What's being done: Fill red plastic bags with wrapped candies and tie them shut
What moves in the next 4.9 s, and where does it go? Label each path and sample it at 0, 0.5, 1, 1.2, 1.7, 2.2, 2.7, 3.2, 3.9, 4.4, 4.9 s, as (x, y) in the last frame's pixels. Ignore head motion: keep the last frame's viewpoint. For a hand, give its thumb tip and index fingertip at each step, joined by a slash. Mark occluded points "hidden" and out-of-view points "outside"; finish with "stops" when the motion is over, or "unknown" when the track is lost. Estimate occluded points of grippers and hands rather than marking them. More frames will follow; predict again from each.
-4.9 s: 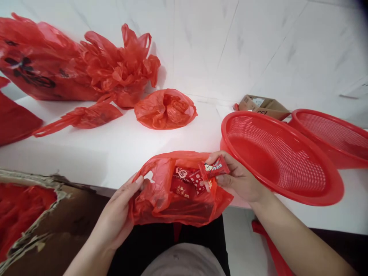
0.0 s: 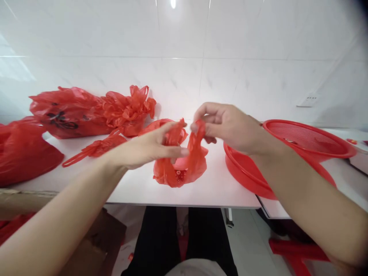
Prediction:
red plastic bag: (181, 165) (181, 184) (177, 169) (181, 173) (175, 171) (177, 168) (181, 168) (183, 162) stops
left hand: (188, 151)/(190, 134) (183, 134)/(179, 152) (172, 159)/(180, 159) (165, 151)/(176, 148) (175, 152)/(182, 148) (161, 155)/(161, 162) (170, 155)/(170, 158) (171, 150)/(172, 153) (170, 155)/(171, 154) stops
right hand: (192, 128)/(196, 127) (186, 141)/(184, 136) (186, 140)/(180, 139) (180, 148)/(173, 145) (192, 140)/(189, 139) (201, 146)/(198, 144) (195, 153)/(191, 152) (194, 150)/(192, 150) (195, 153)/(191, 152) (194, 153)/(191, 152) (186, 150)/(192, 150)

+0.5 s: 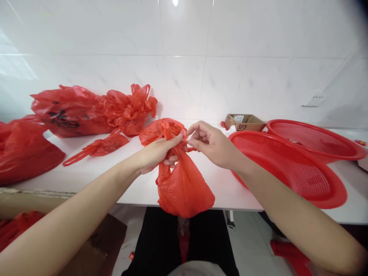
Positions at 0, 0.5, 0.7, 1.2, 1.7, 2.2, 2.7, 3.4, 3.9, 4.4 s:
red plastic bag: (184, 186) (179, 170) (184, 174) (177, 172) (179, 168) (183, 169) (184, 162) stops
left hand: (187, 134)/(182, 153) (175, 160)/(182, 160) (167, 151)/(179, 149) (178, 152)/(184, 148) (163, 155)/(163, 163) (172, 155)/(172, 159) (173, 150)/(173, 153) (172, 155)/(172, 154) stops
right hand: (189, 141)/(187, 136) (189, 140)/(183, 139) (182, 148)/(175, 146) (195, 141)/(192, 140) (204, 147)/(201, 144) (197, 154)/(193, 152) (196, 151)/(194, 150) (197, 153)/(193, 152) (196, 154)/(193, 153) (188, 150)/(194, 151)

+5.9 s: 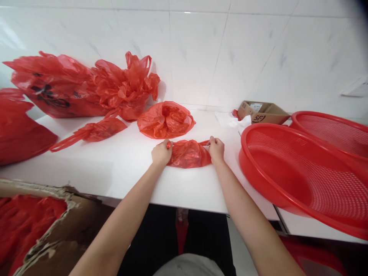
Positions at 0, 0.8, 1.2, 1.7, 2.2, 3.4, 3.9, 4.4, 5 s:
red plastic bag: (188, 154) (173, 154) (150, 152) (89, 141) (90, 134) (83, 134) stops
red plastic colander basket with sticker: (333, 133) (333, 133) (333, 133) (333, 133) (333, 133) outside (178, 177) (269, 165) (287, 162)
red candy with white lettering: hidden hidden hidden hidden hidden hidden (144, 188) (227, 162) (246, 147)
red candy with white ends: hidden hidden hidden hidden hidden outside (211, 167) (267, 165) (278, 163)
dark red wrapped candy: hidden hidden hidden hidden hidden (365, 102) (183, 139) (253, 148) (274, 150)
dark red wrapped candy: hidden hidden hidden hidden hidden hidden (207, 147) (275, 156) (290, 164)
red and gold wrapped candy: hidden hidden hidden hidden hidden hidden (227, 204) (282, 190) (276, 177)
small red wrapped candy: hidden hidden hidden hidden hidden hidden (232, 182) (295, 184) (288, 184)
left hand: (170, 142)/(169, 144) (173, 144)/(170, 137) (145, 144)/(145, 143) (88, 125)/(85, 125) (95, 120)/(101, 112) (154, 140)/(157, 137) unknown
right hand: (211, 136)/(208, 144) (195, 150)/(194, 151) (196, 149)/(195, 151) (195, 149)/(194, 152) (194, 147)/(192, 149) outside (339, 242)/(351, 245) (330, 212)/(332, 204) (249, 212)/(243, 195)

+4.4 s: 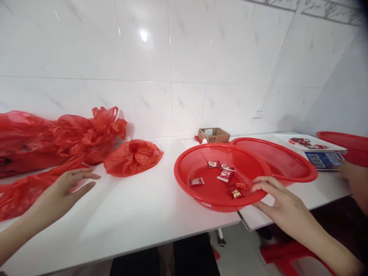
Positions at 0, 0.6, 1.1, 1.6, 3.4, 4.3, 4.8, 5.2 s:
red plastic bag: hidden hidden hidden (142, 150) hidden (150, 171) (152, 169) (161, 167)
red plastic colander basket with sticker: (222, 176) (232, 170) stops
red candy with white lettering: (197, 182) (208, 165) stops
red candy with white ends: (225, 176) (232, 172) stops
dark red wrapped candy: (213, 164) (228, 162) stops
dark red wrapped candy: (228, 167) (239, 170) stops
red and gold wrapped candy: (236, 193) (232, 184) stops
left hand: (96, 181)/(99, 177) (132, 167)/(134, 164) (130, 168)/(132, 161) (132, 171)/(133, 164) (146, 156)/(148, 149) (148, 172)/(153, 171) (149, 171)/(152, 164) (135, 163)/(134, 157)
right hand: (253, 198)/(254, 192) (202, 217)/(199, 205) (147, 176)/(146, 171) (157, 149)/(154, 152) unknown

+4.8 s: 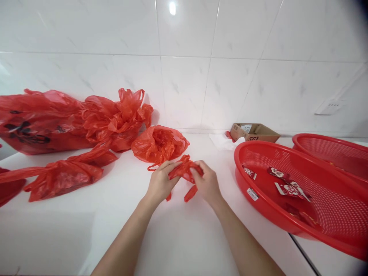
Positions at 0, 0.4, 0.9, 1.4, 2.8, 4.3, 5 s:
red plastic bag: (183, 172) (193, 170) (187, 187) (184, 175) (214, 225) (223, 236) (222, 234)
red candy with white lettering: (249, 172) (249, 172) (249, 172) (249, 172) (249, 172) (203, 215) (201, 216)
red candy with white ends: (287, 189) (287, 189) (287, 189) (287, 189) hidden (278, 190) (219, 207)
left hand: (178, 174)/(182, 165) (163, 161)/(161, 153) (172, 172)/(175, 167) (161, 175)/(166, 173) (166, 185)/(181, 176) (173, 216)/(196, 187) (177, 203)/(194, 176)
right hand: (192, 169)/(192, 166) (219, 158)/(219, 157) (185, 181)/(182, 178) (205, 170)/(199, 163) unknown

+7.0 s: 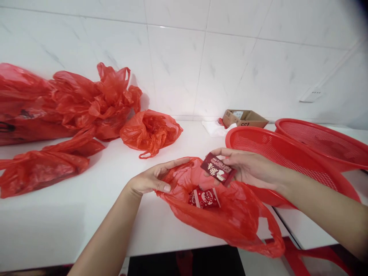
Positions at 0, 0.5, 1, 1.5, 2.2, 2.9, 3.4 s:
red plastic bag: (219, 207) (218, 208) (218, 206) (215, 210) (217, 211) (215, 216) (218, 214)
red candy with white ends: (207, 199) (210, 200) (214, 201) (214, 201) (216, 203) (215, 205) (218, 203)
dark red wrapped candy: (218, 169) (198, 205) (204, 205) (204, 214) (206, 215) hidden hidden
dark red wrapped candy: (279, 178) (279, 178) (279, 178) (279, 178) (263, 156) (201, 207) (205, 207)
red and gold wrapped candy: hidden hidden (263, 163) (195, 200) (197, 199) (188, 203) (191, 203)
right hand: (220, 163)/(208, 159) (257, 171)/(248, 157) (266, 161)/(266, 161) (242, 154)/(235, 148) (264, 154)/(248, 140) (255, 163)/(252, 158) unknown

